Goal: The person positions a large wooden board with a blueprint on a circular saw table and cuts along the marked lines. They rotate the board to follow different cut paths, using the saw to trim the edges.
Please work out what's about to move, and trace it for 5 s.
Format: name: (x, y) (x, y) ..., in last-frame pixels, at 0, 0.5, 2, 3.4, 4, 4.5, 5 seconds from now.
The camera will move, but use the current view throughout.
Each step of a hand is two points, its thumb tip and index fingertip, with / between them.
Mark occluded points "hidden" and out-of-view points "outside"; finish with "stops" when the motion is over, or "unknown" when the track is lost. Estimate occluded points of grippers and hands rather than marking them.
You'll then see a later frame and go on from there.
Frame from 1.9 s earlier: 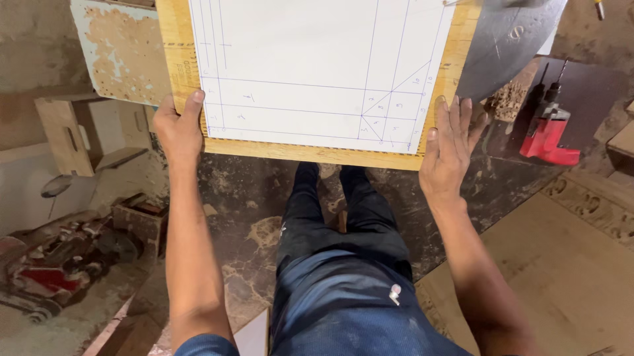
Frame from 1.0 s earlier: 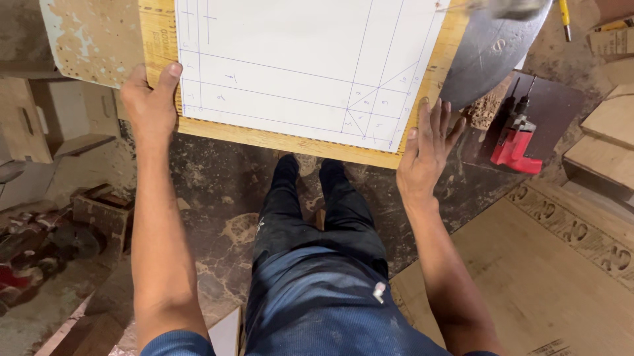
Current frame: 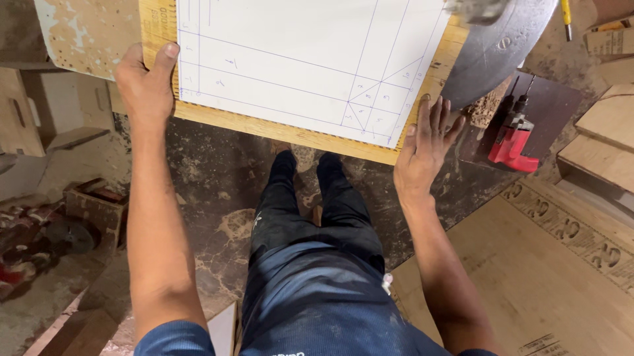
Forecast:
left hand: (172, 44)/(166, 52) (168, 43)/(163, 47) (170, 34)/(165, 42) (166, 29)/(160, 30) (162, 26)/(161, 27) (163, 26)/(150, 18) (162, 21)/(151, 17)
right hand: (413, 127)/(427, 101) (410, 124)/(425, 97) (412, 118)/(427, 91) (416, 109)/(432, 84) (415, 106)/(429, 79) (416, 103)/(430, 76) (418, 101)/(431, 74)

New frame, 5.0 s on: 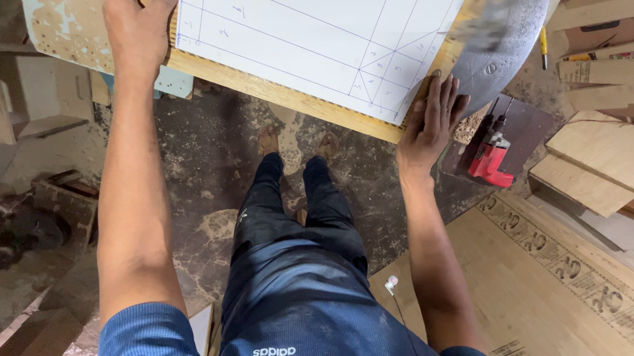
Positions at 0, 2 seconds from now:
left hand: outside outside/(156, 1)
right hand: (423, 102)/(438, 77) (435, 89)/(452, 63)

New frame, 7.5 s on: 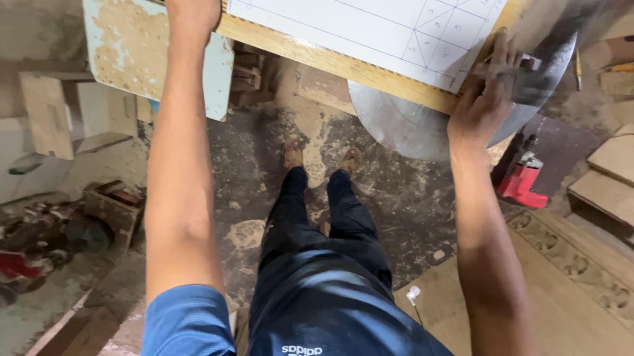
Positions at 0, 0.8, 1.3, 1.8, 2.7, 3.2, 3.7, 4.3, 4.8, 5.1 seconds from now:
wooden board with blueprint: (367, 20) (360, 16) (361, 12) (341, 16) (298, 36) (266, 62) (263, 58) (271, 51) (274, 48) (275, 46)
right hand: (482, 71)/(498, 42) (476, 64)/(500, 36) (483, 64)/(511, 32) (471, 63)/(504, 44) (494, 61)/(512, 39) unknown

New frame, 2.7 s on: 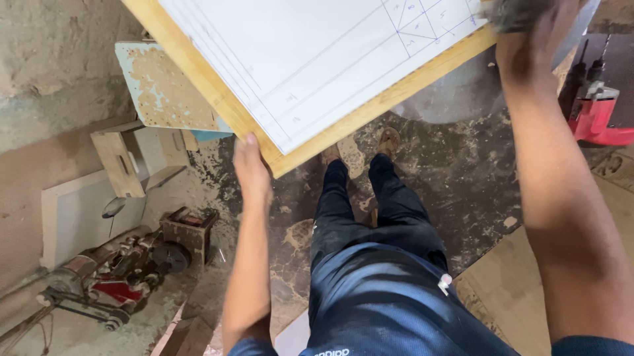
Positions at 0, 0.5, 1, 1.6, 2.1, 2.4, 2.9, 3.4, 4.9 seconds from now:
wooden board with blueprint: (307, 44) (285, 76) (281, 70) (286, 66) (288, 63) (289, 61) (286, 63) (285, 70) (287, 54)
left hand: (250, 135)/(257, 128) (212, 173)/(231, 162) (189, 167)/(200, 156) (186, 166)/(199, 156) (187, 170)/(200, 163) (187, 167)/(201, 158) (190, 172)/(203, 163) (193, 181)/(203, 169) (190, 164)/(202, 155)

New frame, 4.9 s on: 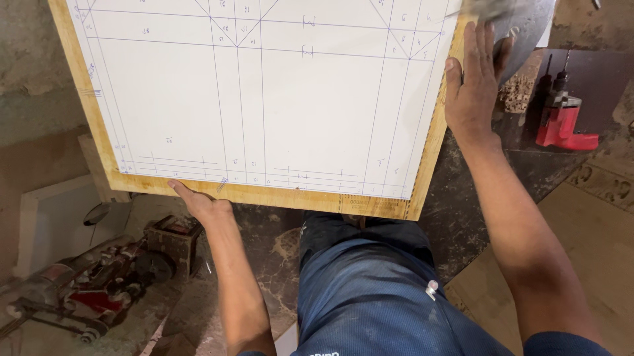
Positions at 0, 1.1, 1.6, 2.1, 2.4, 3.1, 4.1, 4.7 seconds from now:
left hand: (169, 185)/(182, 174) (171, 179)/(184, 165) (170, 180)/(183, 166) (166, 179)/(180, 167) (166, 179)/(179, 165) (166, 177)/(180, 164) (163, 174)/(176, 162) (163, 171)/(177, 158)
right hand: (450, 61)/(471, 25) (456, 73)/(480, 38) (464, 64)/(485, 32) (465, 59)/(486, 29) (465, 58)/(485, 26) (466, 54)/(482, 29) (465, 50)/(477, 21) (469, 46)/(473, 26)

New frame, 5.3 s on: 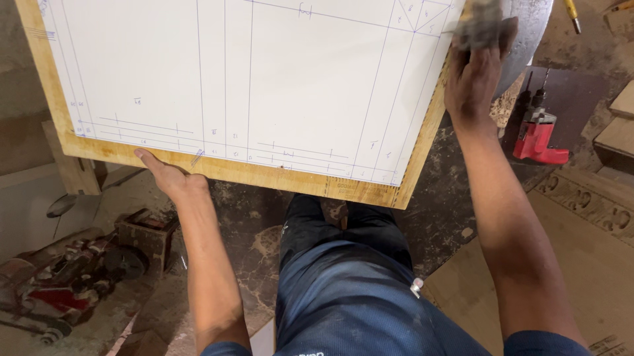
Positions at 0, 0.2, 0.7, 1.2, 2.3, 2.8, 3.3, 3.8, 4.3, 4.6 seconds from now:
wooden board with blueprint: (248, 49) (249, 48) (247, 45) (247, 45) (240, 56) (241, 49) (237, 51) (235, 54) (236, 49) (233, 48)
left hand: (137, 155)/(152, 143) (137, 154)/(153, 142) (133, 151)/(149, 138) (132, 150)/(147, 138) (201, 136)/(215, 120) (202, 132)/(215, 116) (201, 144)/(215, 126) (198, 144)/(212, 126) (199, 141)/(214, 125) (197, 146)/(212, 129)
right hand: (461, 36)/(479, 3) (462, 33)/outside (462, 36)/(478, 2) (462, 32)/(478, 7) (411, 110)/(427, 82) (412, 109)/(430, 82) (409, 108)/(426, 81) stops

